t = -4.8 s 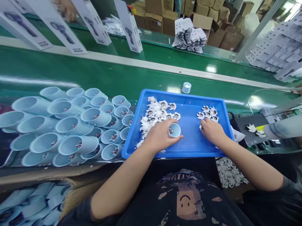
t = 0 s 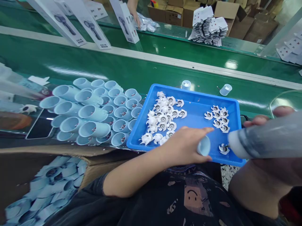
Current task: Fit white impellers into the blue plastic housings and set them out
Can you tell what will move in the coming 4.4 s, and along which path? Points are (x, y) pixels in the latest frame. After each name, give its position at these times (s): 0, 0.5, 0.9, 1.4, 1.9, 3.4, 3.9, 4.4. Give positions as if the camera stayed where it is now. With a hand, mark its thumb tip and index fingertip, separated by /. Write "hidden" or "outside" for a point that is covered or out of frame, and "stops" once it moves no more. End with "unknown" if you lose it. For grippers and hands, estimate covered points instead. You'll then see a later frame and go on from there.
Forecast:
light blue plastic housing: (203, 146) (149, 109) (155, 110) (168, 129) (169, 141) hidden hidden hidden
left hand: (209, 159)/(212, 132) (160, 109)/(154, 99) (168, 112)/(157, 100) (170, 136)/(175, 118) (178, 143)/(178, 127) (116, 88)/(124, 87) (104, 91)/(95, 80) (197, 146)/(215, 131)

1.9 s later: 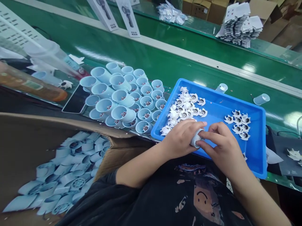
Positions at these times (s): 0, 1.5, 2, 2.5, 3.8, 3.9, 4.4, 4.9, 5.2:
light blue plastic housing: hidden hidden hidden (233, 144) (241, 168) (241, 168) (235, 164) (180, 111) (184, 113)
left hand: (205, 143)/(208, 127) (148, 79)/(152, 78) (136, 80)/(130, 68) (223, 149)/(242, 137) (249, 178)/(249, 168) (249, 177)/(248, 168) (238, 176)/(247, 152) (185, 105)/(179, 97) (188, 110)/(184, 100)

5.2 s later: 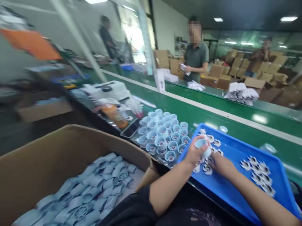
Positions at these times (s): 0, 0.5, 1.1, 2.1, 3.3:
light blue plastic housing: (202, 148) (208, 149) (208, 150) (208, 151) (232, 190)
white impeller: hidden (226, 174) (222, 183) (226, 175) hidden
left hand: (207, 144)/(202, 137) (219, 157)/(212, 144) (219, 157)/(212, 144) (214, 160)/(212, 145) (235, 194)/(239, 181)
right hand: (209, 160)/(207, 156) (237, 180)/(223, 176) (229, 181)/(222, 185) (229, 179)/(224, 172) (238, 186)/(229, 186)

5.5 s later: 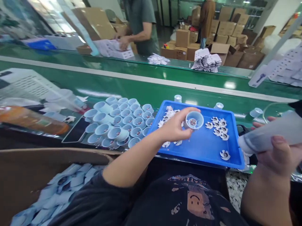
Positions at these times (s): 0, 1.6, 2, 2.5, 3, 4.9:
translucent dispenser bottle with green cap: (275, 133) (288, 134) stops
light blue plastic housing: (194, 121) (178, 129) (166, 124) (172, 128) (180, 132) hidden
white impeller: hidden hidden (178, 141) (188, 142) (203, 141) hidden
left hand: (194, 132)/(202, 114) (187, 133)/(181, 123) (175, 125)/(169, 117) (181, 132)/(176, 121) (184, 139)/(181, 123) (125, 123)/(124, 117)
right hand: (270, 136)/(295, 117) (215, 142)/(213, 138) (178, 142)/(180, 137) (188, 145)/(188, 143) (203, 141)/(200, 137) (204, 167)/(198, 164)

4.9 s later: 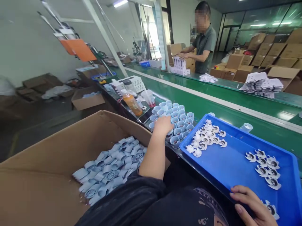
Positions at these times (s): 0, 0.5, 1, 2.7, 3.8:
light blue plastic housing: hidden hidden (203, 149) (193, 136) (198, 139)
right hand: (236, 204)/(229, 196) outside outside (238, 163)/(239, 156) (222, 166)/(223, 164)

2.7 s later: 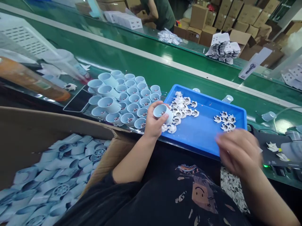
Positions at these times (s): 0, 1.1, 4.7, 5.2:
light blue plastic housing: (162, 114) (169, 115) hidden hidden
left hand: (168, 115)/(162, 104) (176, 119)/(171, 106) (110, 109)/(102, 107) unknown
right hand: (209, 129)/(210, 122) (196, 133)/(197, 132) (206, 163)/(201, 160) outside

